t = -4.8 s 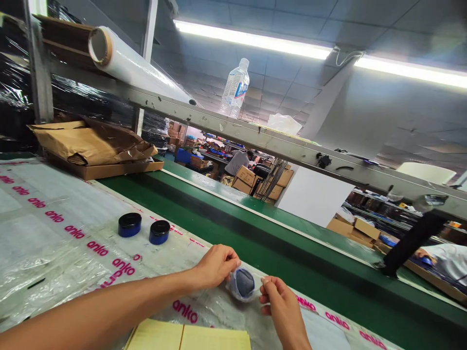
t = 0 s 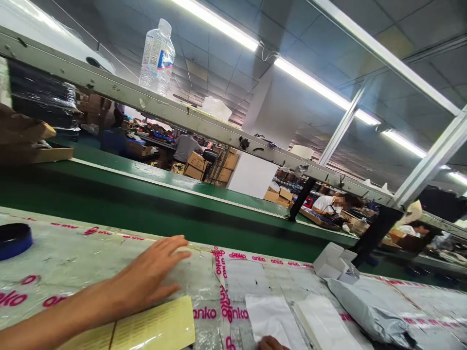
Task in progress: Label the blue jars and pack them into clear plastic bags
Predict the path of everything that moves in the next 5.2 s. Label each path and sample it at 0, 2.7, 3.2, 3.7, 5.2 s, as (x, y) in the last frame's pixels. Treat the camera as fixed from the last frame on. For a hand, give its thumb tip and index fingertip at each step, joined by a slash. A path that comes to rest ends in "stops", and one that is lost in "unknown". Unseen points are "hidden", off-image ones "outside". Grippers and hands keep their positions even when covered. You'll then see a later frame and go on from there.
clear plastic bag: hidden (214, 332) (218, 306) (194, 281) (151, 268)
left hand: (173, 283)/(191, 259) (227, 319)/(220, 311) (207, 295)/(203, 292) (183, 273)/(186, 269) (127, 283)/(133, 287)

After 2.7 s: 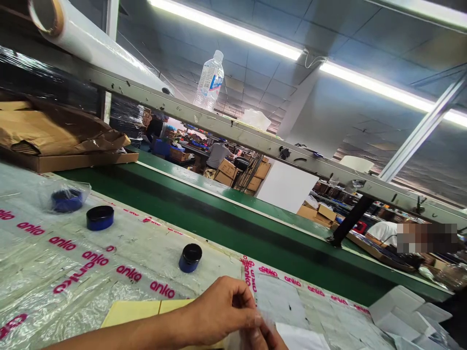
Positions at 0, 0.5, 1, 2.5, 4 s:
blue jar with black lid: (190, 258) (190, 258) (190, 258) (190, 262) (201, 283)
clear plastic bag: (248, 336) (252, 312) (229, 280) (189, 258) (209, 277)
left hand: (262, 328)/(254, 318) (242, 297)/(237, 293) (220, 269)/(222, 266) (171, 266)/(175, 271) (202, 255)/(203, 256)

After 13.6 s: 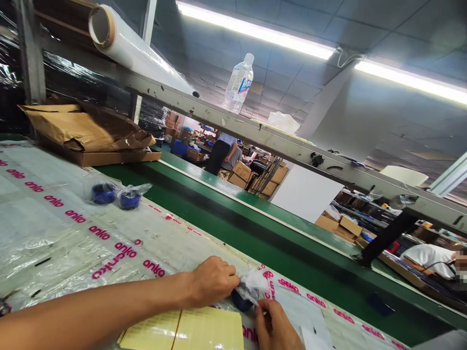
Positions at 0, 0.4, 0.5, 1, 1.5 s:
blue jar with black lid: (243, 297) (247, 293) (247, 292) (253, 283) (260, 287)
left hand: (231, 283)/(228, 286) (229, 287)/(227, 288) (229, 285)/(228, 286) (240, 273)/(237, 277) (242, 266)/(240, 274)

